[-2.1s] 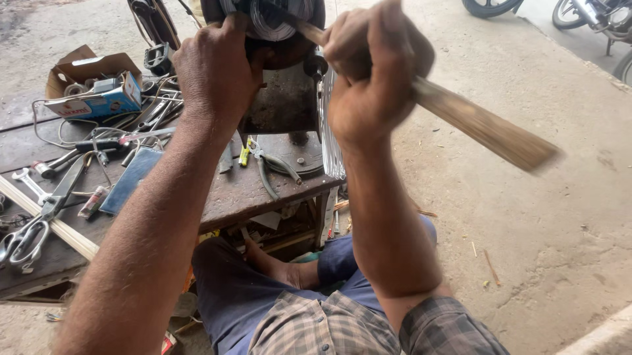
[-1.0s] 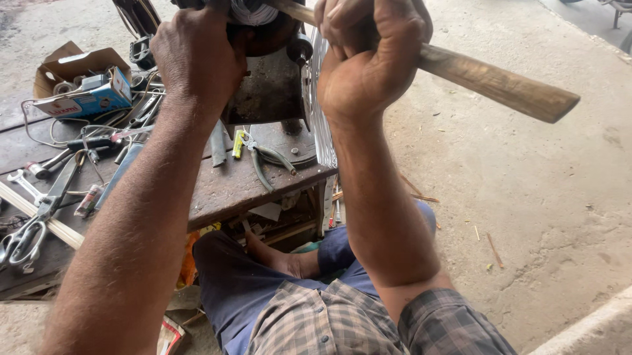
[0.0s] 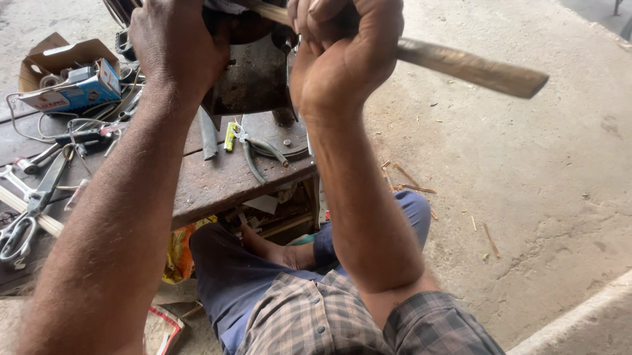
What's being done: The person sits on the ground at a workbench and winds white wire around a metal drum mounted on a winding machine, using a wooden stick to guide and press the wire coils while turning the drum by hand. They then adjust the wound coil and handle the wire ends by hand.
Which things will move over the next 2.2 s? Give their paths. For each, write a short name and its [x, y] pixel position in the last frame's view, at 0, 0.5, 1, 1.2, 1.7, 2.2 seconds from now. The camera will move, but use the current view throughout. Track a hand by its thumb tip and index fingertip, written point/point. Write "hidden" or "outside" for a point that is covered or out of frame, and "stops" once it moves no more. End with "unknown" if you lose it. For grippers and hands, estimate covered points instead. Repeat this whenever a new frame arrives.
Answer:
long wooden stick: [405, 49] [392, 77] [382, 57] [375, 83] [400, 108] [377, 61]
left hand: [223, 27]/[203, 0] [217, 12]/outside [233, 26]/outside [234, 26]/[203, 2] [227, 36]/[200, 13] [225, 38]/[206, 18]
right hand: outside/[329, 26] [356, 5]/[319, 33] outside/[313, 27] [319, 8]/[291, 28] [361, 41]/[331, 65] outside/[322, 45]

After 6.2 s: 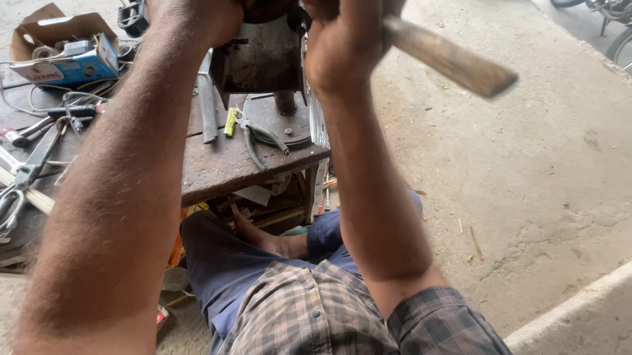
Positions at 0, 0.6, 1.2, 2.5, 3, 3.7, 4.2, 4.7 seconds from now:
long wooden stick: [393, 30] [365, 10] [367, 22] hidden hidden outside outside outside
left hand: [237, 10]/[220, 2] [233, 0]/[234, 4] [268, 10]/[261, 11] unknown
right hand: outside/[336, 5] outside outside unknown

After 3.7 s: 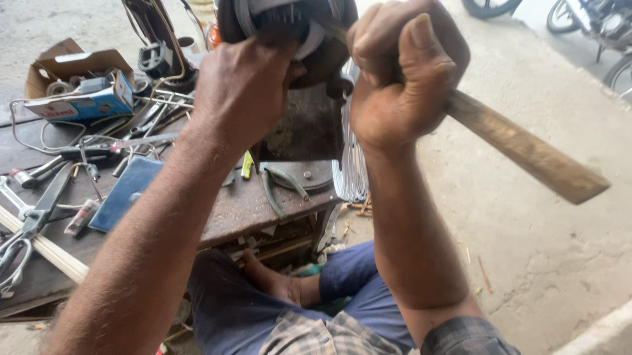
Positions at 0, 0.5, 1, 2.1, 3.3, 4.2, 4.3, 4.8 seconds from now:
long wooden stick: [457, 106] [488, 64] [506, 82] [421, 74] [355, 76] [470, 112] [467, 114] [471, 111]
left hand: [294, 69]/[292, 39] [303, 54]/[293, 37] [289, 91]/[285, 36] [283, 90]/[289, 32] [276, 86]/[272, 92] [276, 91]/[275, 63] [276, 94]/[272, 67] [291, 103]/[279, 70]
right hand: [421, 26]/[375, 54] outside/[390, 32] [455, 21]/[410, 65] [449, 51]/[401, 58] [474, 144]/[416, 157] [443, 57]/[405, 60] [439, 69]/[405, 67] [444, 58]/[404, 71]

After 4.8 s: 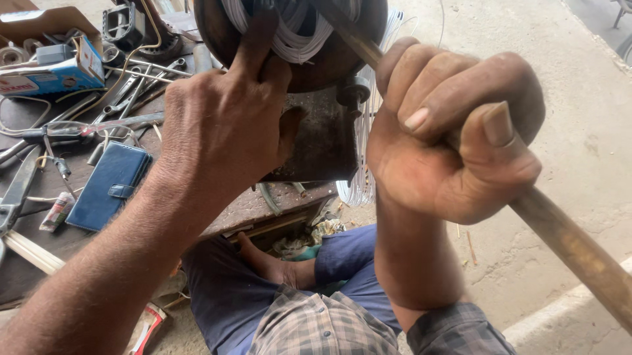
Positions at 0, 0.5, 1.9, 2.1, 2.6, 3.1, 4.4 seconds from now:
long wooden stick: [523, 200] [414, 151] [412, 121] [449, 104] [469, 39] [465, 18] outside
left hand: [287, 111]/[273, 72] [288, 118]/[265, 92] [315, 113]/[278, 99] [307, 108]/[271, 96] [309, 103]/[291, 30] [289, 77]/[299, 42] [282, 115]/[291, 36]
right hand: [496, 123]/[437, 123] [552, 285]/[505, 240] [598, 202]/[511, 205] outside/[584, 176] outside/[583, 110] outside/[591, 103] outside

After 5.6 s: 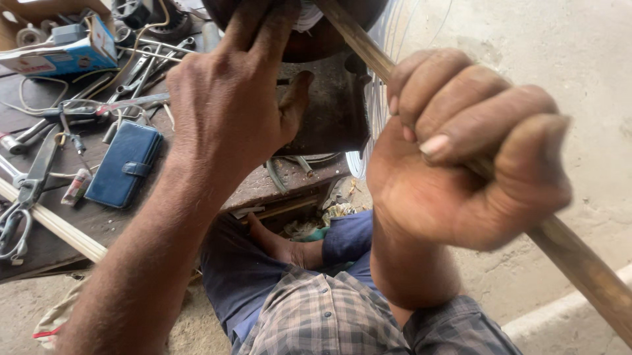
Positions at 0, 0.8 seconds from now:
long wooden stick: [484, 168] [511, 260]
left hand: [301, 87]/[285, 1] [296, 89]/[278, 53]
right hand: [537, 163]/[445, 150] [519, 153]/[422, 135]

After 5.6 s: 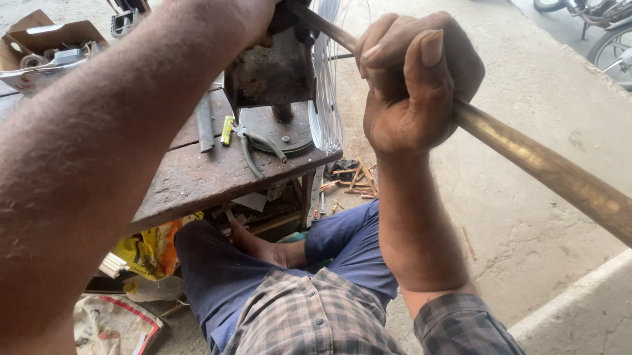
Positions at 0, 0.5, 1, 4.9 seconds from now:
long wooden stick: [464, 115] [481, 122] [399, 57] outside
right hand: [436, 43]/[386, 62] [452, 44]/[392, 59] outside/[332, 9] outside

